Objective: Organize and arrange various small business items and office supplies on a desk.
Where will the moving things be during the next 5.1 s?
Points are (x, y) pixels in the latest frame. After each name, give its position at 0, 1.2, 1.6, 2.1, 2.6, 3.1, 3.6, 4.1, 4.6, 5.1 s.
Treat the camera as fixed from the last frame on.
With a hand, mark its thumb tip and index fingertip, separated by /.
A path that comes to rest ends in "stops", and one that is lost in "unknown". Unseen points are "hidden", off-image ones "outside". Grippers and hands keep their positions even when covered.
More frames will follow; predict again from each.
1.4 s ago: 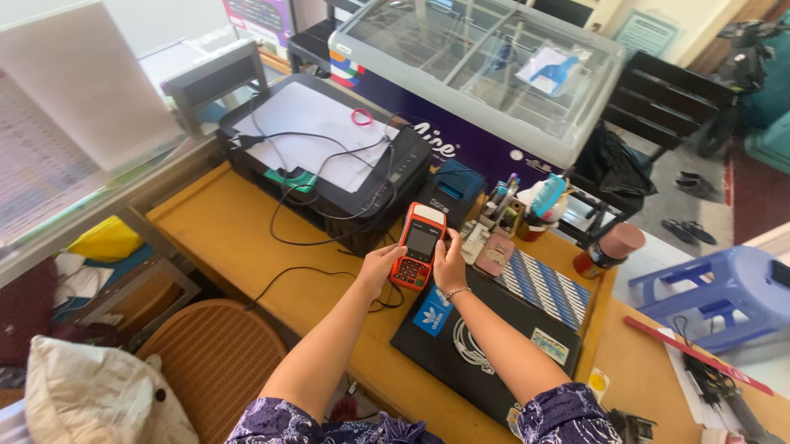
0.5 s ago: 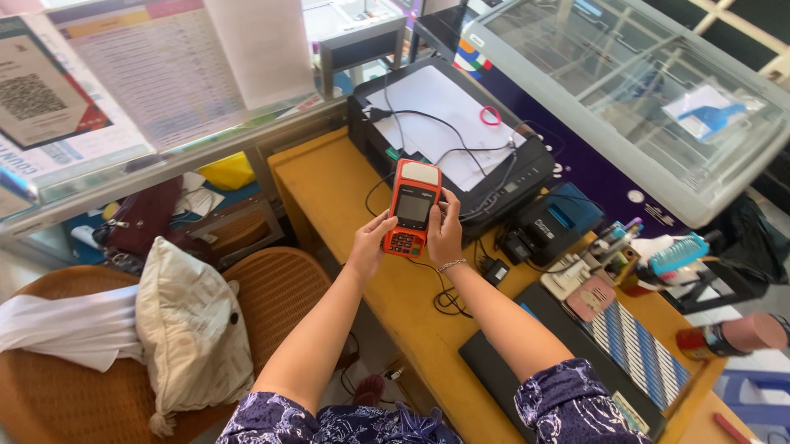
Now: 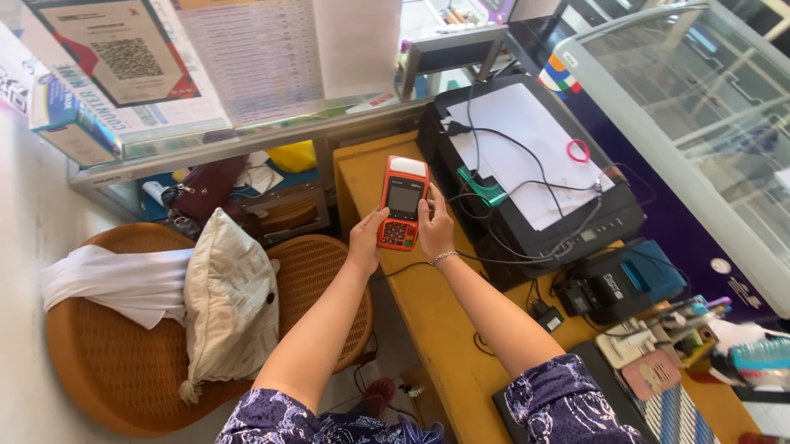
orange payment terminal: (402, 203) (369, 175) stops
left hand: (383, 210)/(387, 204) (357, 183)/(361, 183) (358, 187)/(356, 181) (392, 196)/(392, 171) (474, 221)/(484, 196) (551, 280)/(570, 259) (625, 384)/(648, 358) outside outside outside
right hand: (422, 201)/(430, 183) (375, 178)/(382, 158) (377, 180)/(389, 159) (410, 195)/(414, 163) (484, 222)/(494, 191) (551, 279)/(574, 257) (622, 386)/(666, 378) outside outside outside

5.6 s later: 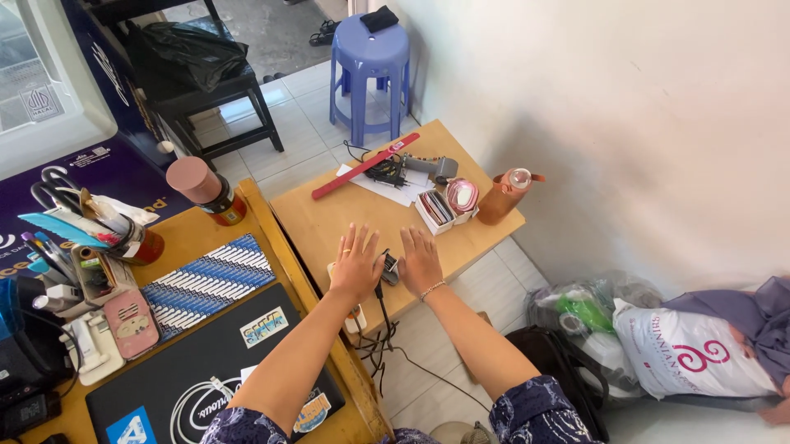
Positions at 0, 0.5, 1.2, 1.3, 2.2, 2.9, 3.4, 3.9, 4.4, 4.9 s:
grey and black self-inking stamp: (390, 268) (390, 268) (382, 263) (383, 262) (338, 259) (190, 322) (156, 315) (132, 298) (119, 303) (118, 312)
left hand: (383, 258)/(376, 232) (377, 280)/(369, 251) (366, 284)/(359, 258) (366, 285)/(359, 259) (316, 313)/(301, 280) (173, 388)/(135, 361) (132, 377)/(101, 353) (85, 348)/(82, 329) (78, 335)/(102, 323) (104, 350)/(84, 325)
right hand: (401, 259)/(405, 228) (390, 275)/(400, 241) (388, 283)/(398, 245) (389, 281)/(398, 246) (346, 278)/(353, 240) (206, 341)/(201, 295) (168, 338)/(171, 293) (129, 321)/(146, 276) (130, 325)/(148, 275) (158, 318)/(158, 285)

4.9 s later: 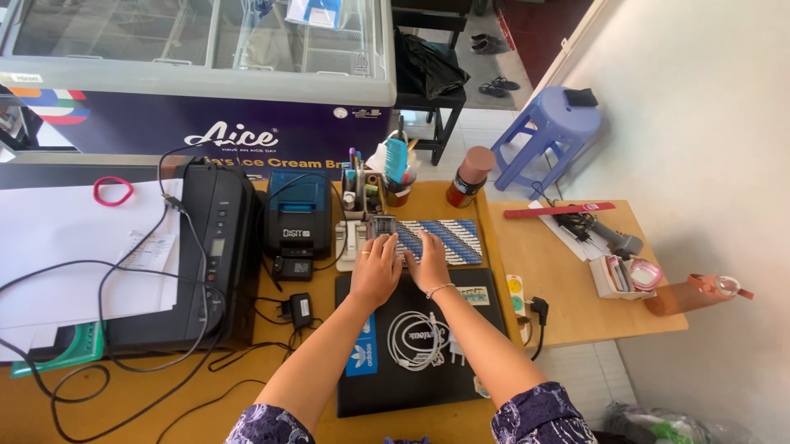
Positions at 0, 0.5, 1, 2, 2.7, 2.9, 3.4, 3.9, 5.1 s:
small white open carton: (641, 285) (641, 285) (641, 285) (641, 285) (641, 285) (641, 285) (638, 268) (614, 269) (637, 248)
left hand: (399, 257)/(394, 235) (482, 279)/(477, 252) (568, 291)/(566, 267) (600, 284)/(600, 263) (578, 281)/(576, 262) (576, 282)/(575, 265) (573, 285)/(573, 267) stops
right hand: (407, 252)/(419, 229) (490, 270)/(503, 246) (570, 285)/(585, 266) (602, 288)/(612, 280) (592, 281)/(596, 282) (584, 279)/(587, 280) (625, 277)/(633, 273) (622, 282)/(621, 281) (641, 268)/(643, 267)

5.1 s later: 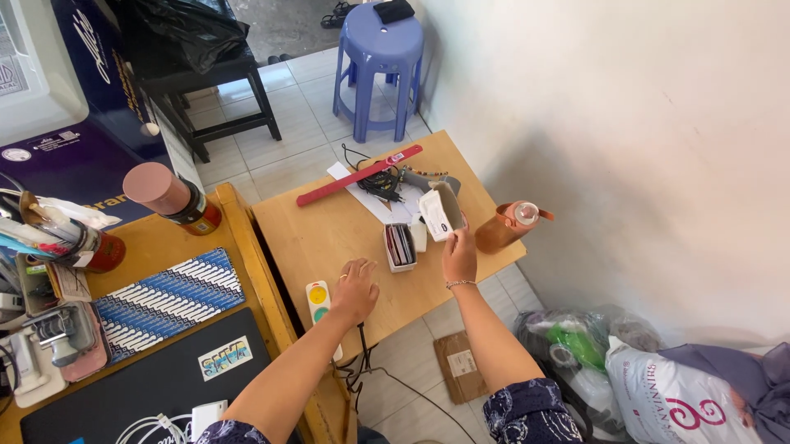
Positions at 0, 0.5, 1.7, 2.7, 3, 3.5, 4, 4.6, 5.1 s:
small white box filled with cards: (399, 245) (399, 245) (351, 260) (96, 416) outside outside outside (71, 412) (81, 324)
small white open carton: (441, 212) (431, 229) (439, 236) stops
left hand: (375, 287)/(373, 262) (380, 285)/(377, 260) (332, 289)/(318, 265) (161, 390)/(138, 355) (130, 412)/(106, 370) (132, 423)/(114, 369) (112, 423)/(110, 374) (107, 384)/(91, 351) (114, 311)/(119, 287)
right hand: (450, 234)/(453, 231) (424, 258)/(432, 251) (380, 259)/(373, 253) (120, 381)/(133, 368) (72, 391)/(66, 374) (90, 402)/(84, 393) (95, 418)/(78, 380) (143, 372)/(153, 344) (151, 302)/(152, 294)

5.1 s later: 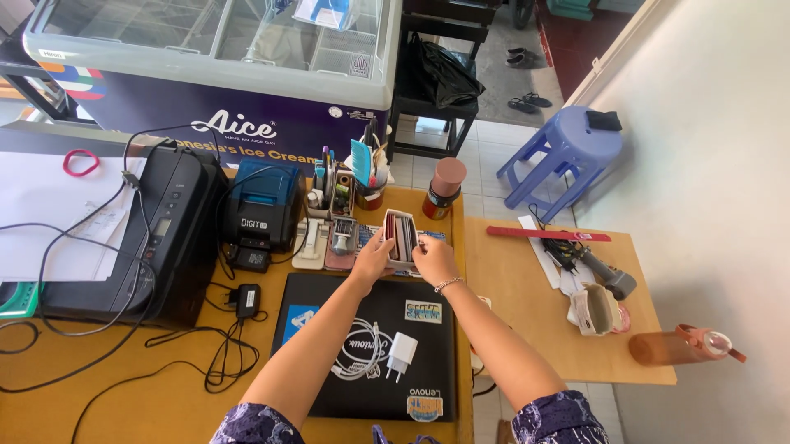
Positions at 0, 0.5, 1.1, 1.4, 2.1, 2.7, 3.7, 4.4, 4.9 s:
red cup with blue comb and scissors: (369, 180) (369, 180) (373, 172) (371, 172) (390, 187) stops
left hand: (392, 241)/(390, 228) (380, 243)/(377, 235) (358, 183)/(349, 161) (357, 179)/(352, 162) (379, 196)/(381, 178) (419, 178)/(424, 160) (433, 183)/(435, 192) (435, 188)/(440, 198) (388, 186)/(406, 193)
right hand: (416, 247)/(415, 242) (398, 251)/(403, 245) (395, 188)/(398, 171) (386, 188)/(387, 167) (404, 201)/(408, 183) (462, 182)/(462, 175) (467, 184)/(455, 186) (466, 191)/(454, 192) (466, 167)/(477, 156)

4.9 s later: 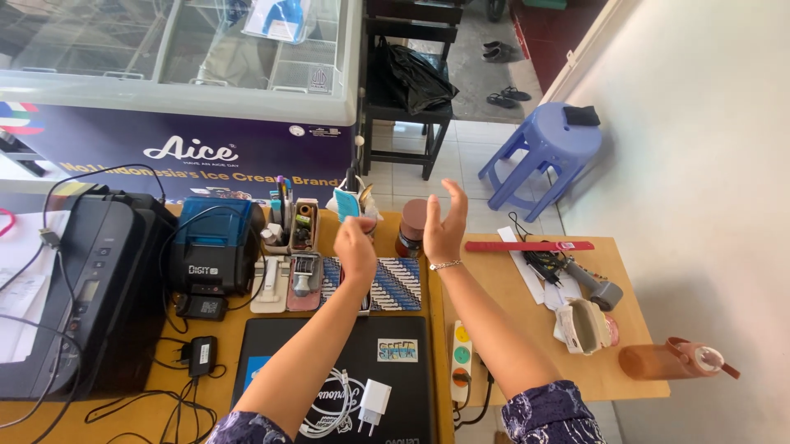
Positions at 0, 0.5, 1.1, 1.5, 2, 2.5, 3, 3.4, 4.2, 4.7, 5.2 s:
red cup with blue comb and scissors: (353, 212) (354, 212) (351, 205) (364, 177) (399, 179) (410, 187) stops
left hand: (352, 218)/(373, 223) (312, 196)/(328, 201) (320, 182)/(359, 196) (320, 158)/(362, 173) (364, 162)/(404, 180) (385, 169)/(409, 191) (394, 172)/(398, 184) (395, 175)/(397, 184) (393, 173)/(404, 196) (389, 178)/(400, 190) (377, 185)/(385, 192)
right hand: (433, 197)/(444, 182) (369, 191)/(364, 199) (368, 166)/(360, 190) (379, 133)/(361, 164) (424, 136)/(414, 170) (431, 151)/(414, 181) (433, 163)/(410, 187) (434, 177)/(412, 182) (431, 178)/(411, 186) (433, 186)/(414, 195) (443, 191)/(439, 189)

